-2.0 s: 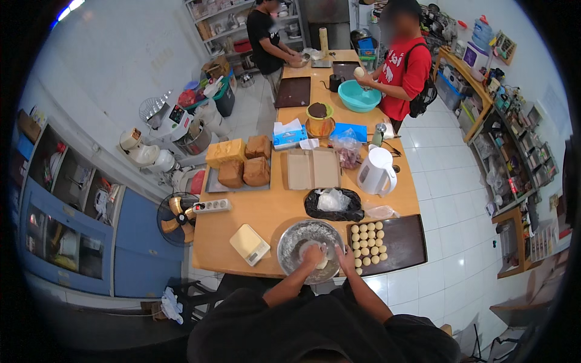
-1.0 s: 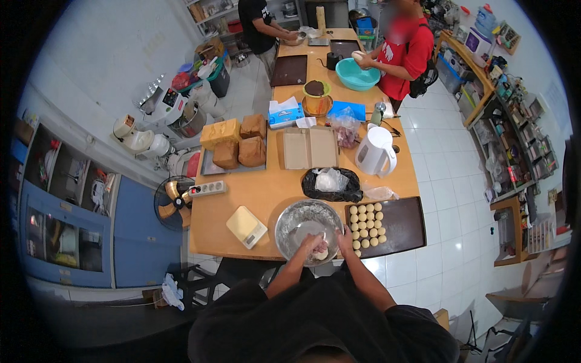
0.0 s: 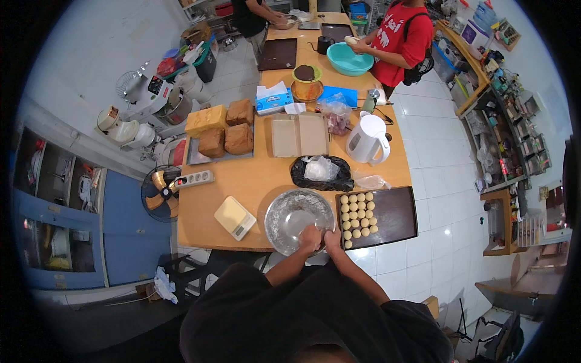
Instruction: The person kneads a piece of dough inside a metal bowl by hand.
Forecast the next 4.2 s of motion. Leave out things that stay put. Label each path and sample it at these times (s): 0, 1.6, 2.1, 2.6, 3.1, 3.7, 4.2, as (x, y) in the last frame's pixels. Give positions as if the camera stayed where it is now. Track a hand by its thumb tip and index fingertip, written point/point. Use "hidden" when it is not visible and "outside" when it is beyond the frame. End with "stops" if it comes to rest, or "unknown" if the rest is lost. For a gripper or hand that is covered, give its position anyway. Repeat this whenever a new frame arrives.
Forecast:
piece of pale dough: (319, 243) (300, 226) (303, 237) (306, 229) (302, 238) (299, 218) (308, 217)
left hand: (321, 228)/(318, 236) (293, 211)/(296, 213) (292, 224)/(295, 220) (311, 231)/(305, 217) (304, 239)/(301, 228) (298, 227)/(298, 208) (301, 236)/(296, 224)

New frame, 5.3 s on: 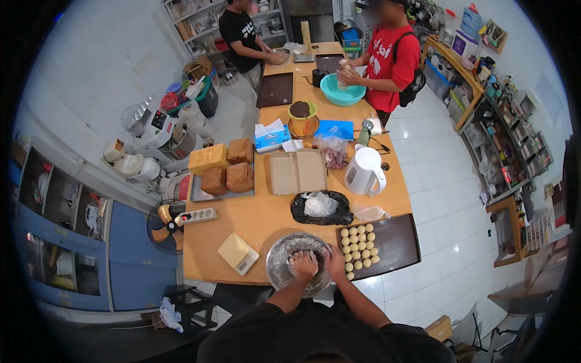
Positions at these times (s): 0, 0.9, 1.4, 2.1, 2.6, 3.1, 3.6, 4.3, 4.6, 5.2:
piece of pale dough: (300, 265) (306, 265) (310, 275) (309, 267) (313, 266) (313, 276) (312, 271) (308, 265) (308, 262) (301, 261)
left hand: (313, 253)/(307, 254) (314, 249)/(310, 249) (312, 263)/(309, 271) (315, 246)/(312, 250) (316, 243)/(314, 244) (320, 273)/(316, 265) (310, 257)/(304, 255) (313, 248)/(310, 246) (309, 243)/(307, 243) (325, 264)/(320, 254)

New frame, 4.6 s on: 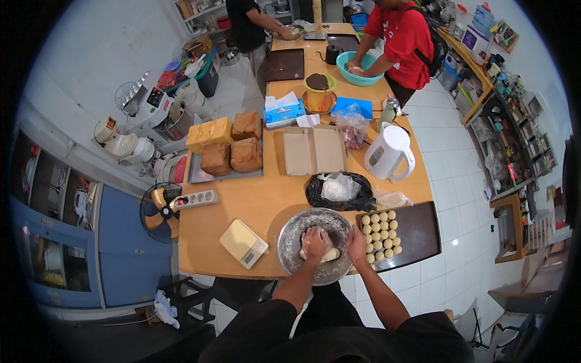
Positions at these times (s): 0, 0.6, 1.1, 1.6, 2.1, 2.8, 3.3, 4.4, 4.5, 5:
piece of pale dough: (322, 253) (314, 252) (312, 254) (314, 255) (319, 252) (313, 258) (314, 270) (316, 257) stops
left hand: (324, 232)/(322, 232) (341, 255)/(335, 244) (328, 254)/(323, 251) (324, 242)/(318, 239) (336, 227)/(333, 229) (329, 241)/(324, 243) (323, 252)/(314, 260) (328, 232)/(323, 240) (326, 229)/(323, 237) (327, 231)/(323, 228)

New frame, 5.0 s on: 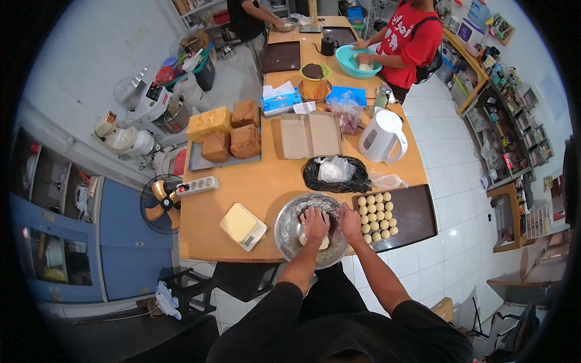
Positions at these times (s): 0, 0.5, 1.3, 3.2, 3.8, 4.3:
left hand: (324, 214)/(320, 211) (311, 221)/(310, 223) (325, 232)/(322, 248) (326, 234)/(321, 235) (328, 241)/(322, 240) (327, 224)/(323, 224)

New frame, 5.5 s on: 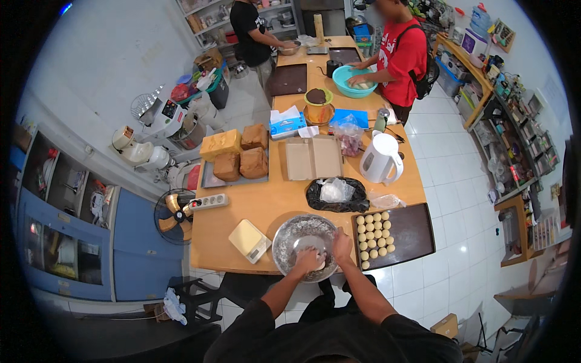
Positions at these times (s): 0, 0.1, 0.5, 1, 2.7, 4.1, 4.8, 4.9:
piece of pale dough: (317, 262) (316, 264) (318, 268) (313, 257) (310, 250) (314, 257) (317, 255) (318, 253)
floury metal mixing bowl: (306, 248) (306, 248) (305, 249) (304, 249) (310, 245) (321, 241) stops
left hand: (325, 256)/(318, 253) (323, 259)/(316, 258) (325, 271)/(323, 267) (321, 250)/(317, 249) (308, 232)/(310, 228) (296, 252)/(288, 242) (294, 253)/(291, 248) (295, 253)/(291, 249)
right hand: (335, 233)/(338, 233) (335, 233)/(338, 233) (333, 233)/(336, 233) (333, 233)/(337, 233) (339, 230)/(343, 230) (310, 240)/(315, 244) (313, 231)/(317, 236) (313, 230)/(317, 235)

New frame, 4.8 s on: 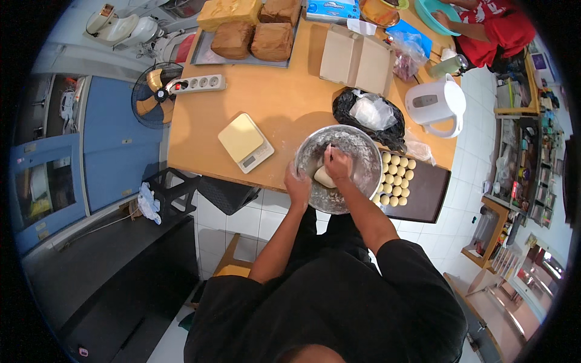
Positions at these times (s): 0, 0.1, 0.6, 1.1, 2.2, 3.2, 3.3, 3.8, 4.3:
piece of pale dough: (325, 177) (327, 175) (328, 171) (331, 187) (346, 173) (343, 167) (343, 170) (344, 179) (339, 178)
left hand: (301, 170)/(299, 162) (302, 171)/(299, 163) (301, 168)/(292, 158) (298, 170)/(287, 159) (301, 171)/(292, 161) (299, 168)/(293, 158) (300, 166)/(294, 156) stops
right hand: (329, 147)/(331, 154) (330, 146)/(331, 152) (329, 142)/(327, 144) (321, 186)/(323, 178) (338, 148)/(340, 154) (323, 159)/(329, 157) (325, 164)/(331, 163) (332, 172)/(342, 166) (334, 161)/(337, 167)

